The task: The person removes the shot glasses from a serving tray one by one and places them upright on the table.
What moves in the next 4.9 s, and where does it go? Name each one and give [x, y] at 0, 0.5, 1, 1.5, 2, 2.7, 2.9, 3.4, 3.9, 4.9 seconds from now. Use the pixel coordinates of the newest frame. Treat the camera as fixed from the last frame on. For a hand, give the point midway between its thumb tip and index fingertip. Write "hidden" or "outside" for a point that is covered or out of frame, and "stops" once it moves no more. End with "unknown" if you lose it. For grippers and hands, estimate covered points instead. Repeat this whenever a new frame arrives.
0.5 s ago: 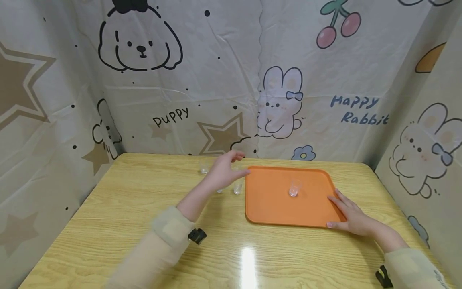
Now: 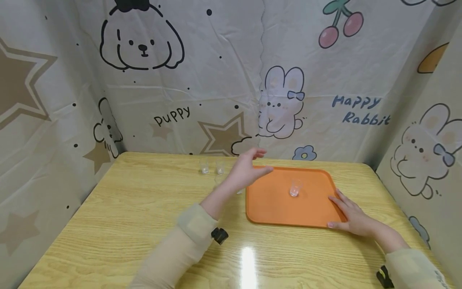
clear shot glass: [295, 189] [295, 189] [295, 189] [295, 189] [295, 190] [288, 184] [284, 182] [271, 173] [246, 167] [205, 176]
left hand: [267, 158] [285, 164] [296, 173] [296, 181] [297, 183] [289, 177] [285, 174] [272, 165] [247, 159] [206, 171]

